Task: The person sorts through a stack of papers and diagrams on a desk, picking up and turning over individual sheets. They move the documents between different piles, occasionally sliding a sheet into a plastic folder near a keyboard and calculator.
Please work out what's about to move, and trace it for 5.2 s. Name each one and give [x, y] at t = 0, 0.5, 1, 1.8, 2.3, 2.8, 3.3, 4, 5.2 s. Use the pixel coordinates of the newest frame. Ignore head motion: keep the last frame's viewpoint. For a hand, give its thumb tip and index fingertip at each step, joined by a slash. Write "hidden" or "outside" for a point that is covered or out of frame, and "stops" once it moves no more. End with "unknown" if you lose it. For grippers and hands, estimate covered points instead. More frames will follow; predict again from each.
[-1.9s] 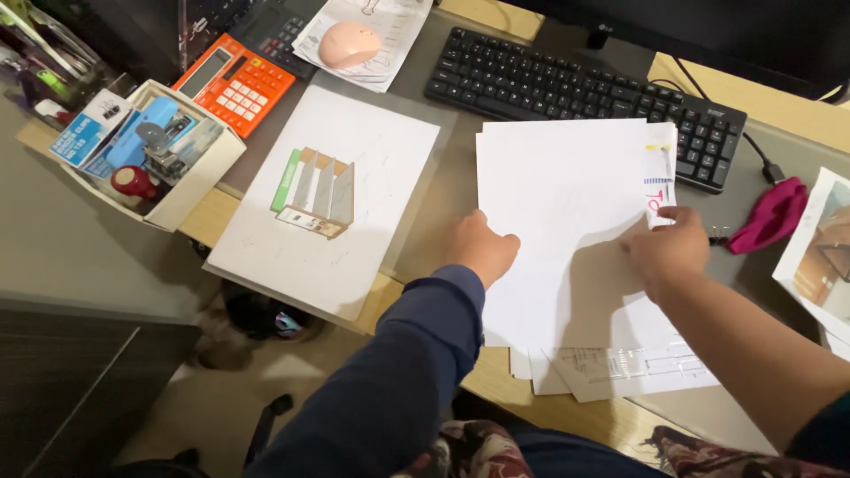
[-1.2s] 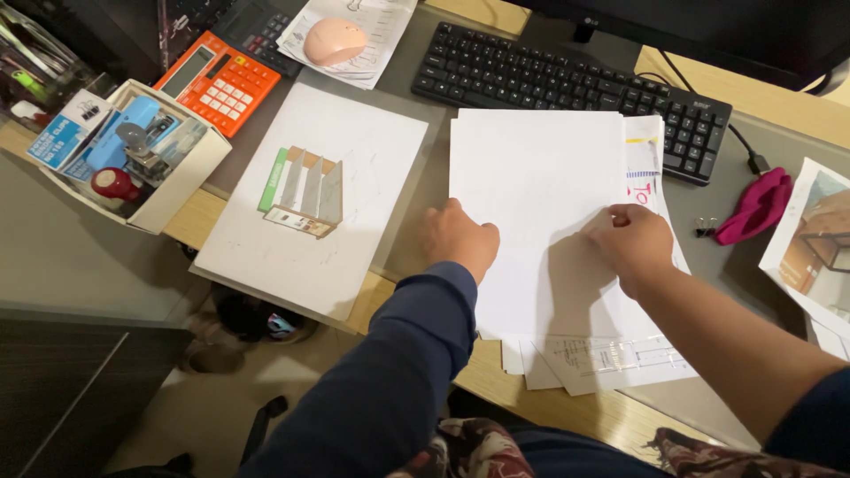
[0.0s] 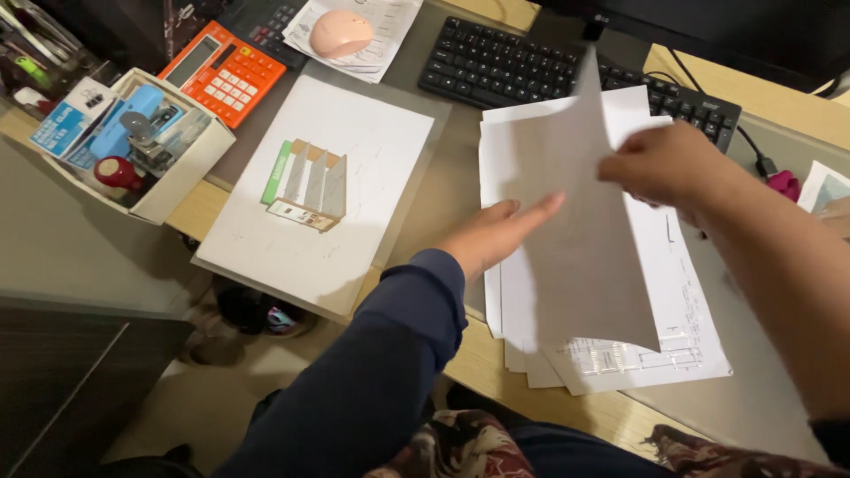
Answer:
sheet with shelving sketches: [591, 219] hidden hidden [483, 179] [410, 196] [398, 170] [468, 192] [539, 148] [375, 185]
sheet with small grid diagram: hidden [424, 210] [432, 201] [489, 204] [558, 198] [566, 216] stops
clear plastic folder: [321, 193] [321, 193] [321, 193] [321, 193] [321, 193] [321, 193] [321, 193] [293, 188] [275, 191]
left hand: [555, 198]/[513, 202] [382, 160]/[378, 164] [409, 133]/[403, 140] [459, 122]/[470, 127] [351, 142]/[350, 134] [323, 136]/[323, 130] [363, 183]/[358, 177] [364, 214]/[357, 220] [350, 204]/[348, 203]
right hand: [606, 172]/[619, 177] [486, 174]/[488, 183] [465, 151]/[477, 164] [476, 132]/[485, 139] [601, 143]/[596, 141] [620, 192]/[654, 173] [534, 192]/[528, 189] [588, 181]/[586, 168] [436, 212]/[437, 205]

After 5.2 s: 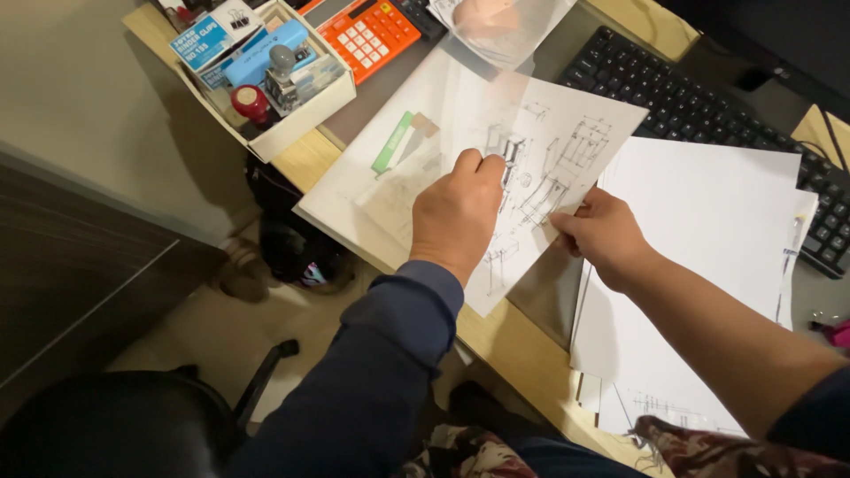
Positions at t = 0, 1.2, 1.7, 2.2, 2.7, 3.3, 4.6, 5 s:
sheet with shelving sketches: [511, 173] [439, 165] stops
sheet with small grid diagram: [684, 266] [684, 266] [684, 266] [700, 261] [677, 276] [698, 183] [707, 178] [645, 170]
clear plastic folder: [425, 153] [447, 165] [432, 173] [432, 173] [432, 173] [432, 173] [431, 156] [425, 148]
left hand: [493, 187]/[493, 186] [512, 228]/[529, 186] [627, 281]/[609, 266] [633, 279]/[604, 253] [631, 271]/[600, 239] [690, 131]/[692, 134] [490, 216]/[477, 194] [483, 173]/[476, 177]
right hand: [556, 217]/[555, 210] [566, 207]/[572, 195] [704, 287]/[761, 284] [704, 288]/[770, 290] [717, 291]/[735, 292] [686, 179]/[682, 169] [712, 241]/[707, 236] [662, 233]/[659, 220]

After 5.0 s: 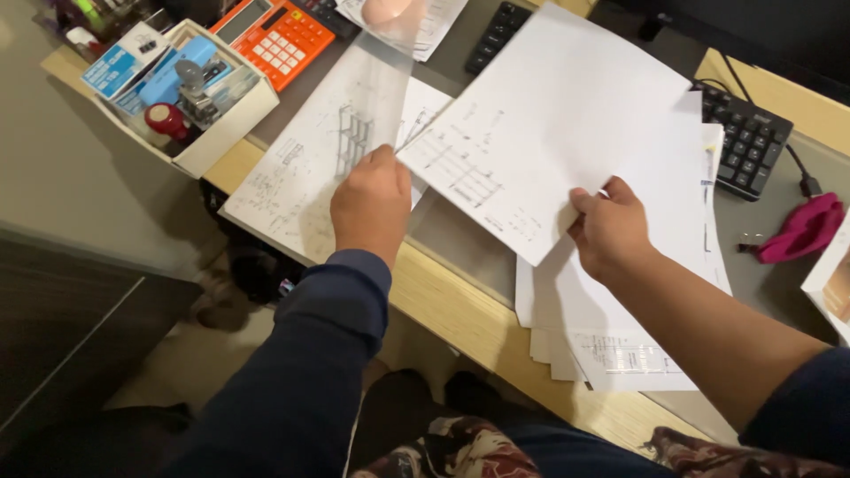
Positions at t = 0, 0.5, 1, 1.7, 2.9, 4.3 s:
sheet with small grid diagram: [547, 133] [400, 151] [305, 157] [304, 155] [349, 147] [349, 147]
clear plastic folder: [339, 146] [327, 152] [306, 152] [298, 150] [354, 150] [354, 150]
blank white sheet: [631, 239] [631, 239] [631, 239] [631, 239] [631, 239] [685, 166]
left hand: [394, 161]/[391, 165] [390, 164]/[389, 156] [403, 169]/[397, 155] [408, 179]/[404, 165] [549, 210]/[542, 210] [535, 191]/[525, 186]
right hand: [578, 191]/[577, 179] [446, 189]/[449, 173] [398, 191]/[392, 179] [421, 208]/[437, 212] [653, 204]/[667, 191] [632, 201]/[648, 190]

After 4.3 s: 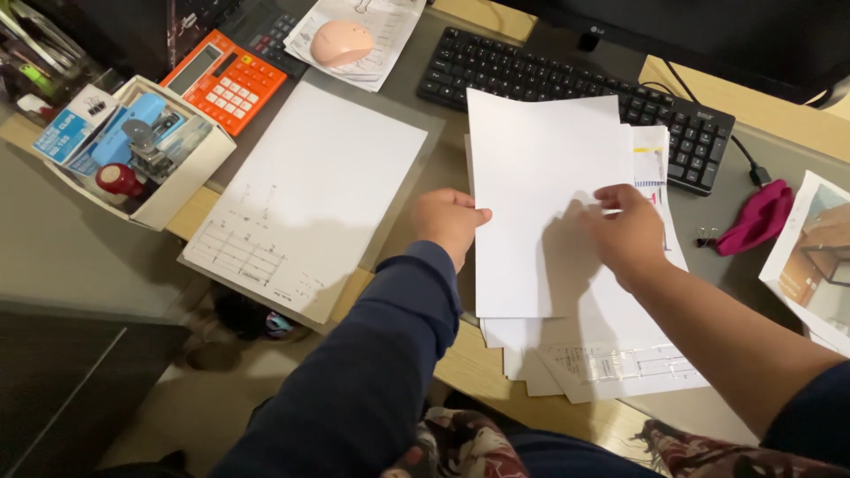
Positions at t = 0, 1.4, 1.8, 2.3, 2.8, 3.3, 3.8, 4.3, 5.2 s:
blank white sheet: [547, 206] [519, 132] [444, 177] [407, 190] [357, 113] [332, 149] [394, 145] [656, 200] [749, 192]
sheet with faint pencil sketches: hidden [512, 240] [512, 240] [512, 240] [512, 240] [512, 240] [512, 240] [512, 240] [560, 201]
left hand: [488, 212]/[478, 209] [441, 125]/[460, 158] [408, 172]/[395, 153] [412, 127]/[417, 100] [275, 108]/[264, 104] [252, 130]/[291, 134] [330, 176]/[335, 157] [506, 196]/[503, 193] [491, 218]/[459, 200]
right hand: [582, 212]/[597, 200] [582, 106]/[568, 73] [554, 176]/[549, 186] [500, 148]/[488, 183] [462, 101]/[455, 83] [450, 109]/[441, 109] [505, 139]/[496, 143] [703, 241]/[702, 245] [659, 213]/[657, 196]

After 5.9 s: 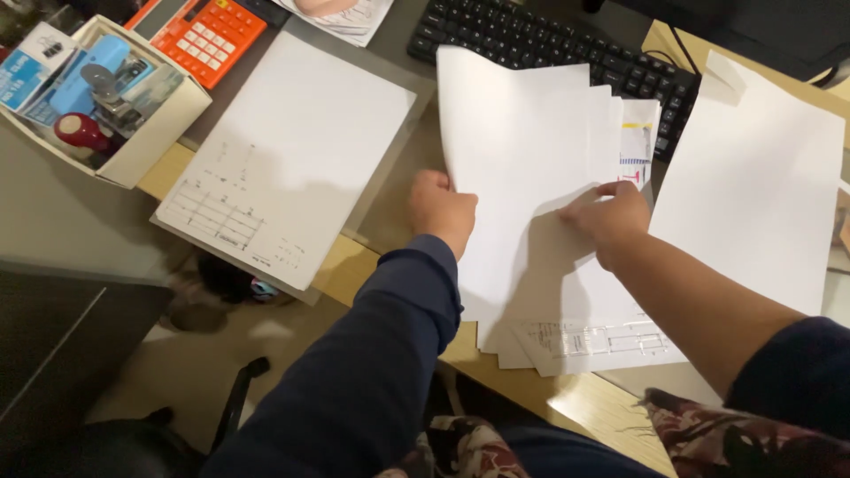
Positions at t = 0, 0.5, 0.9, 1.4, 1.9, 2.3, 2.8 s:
sheet with faint pencil sketches: [518, 186] [466, 152] [432, 162] [456, 172] [366, 124] [305, 110] [402, 92]
left hand: [466, 195]/[448, 182] [387, 92]/[390, 94] [349, 183]/[307, 154] [401, 200]/[388, 216] [357, 179]/[371, 177] [363, 173]/[371, 155] [326, 208]/[306, 192]
right hand: [564, 210]/[600, 195] [687, 34]/[588, 77] [544, 180]/[547, 178] [585, 176]/[585, 173] [620, 98]/[575, 117] [409, 141]/[416, 160] [508, 130]/[505, 139]

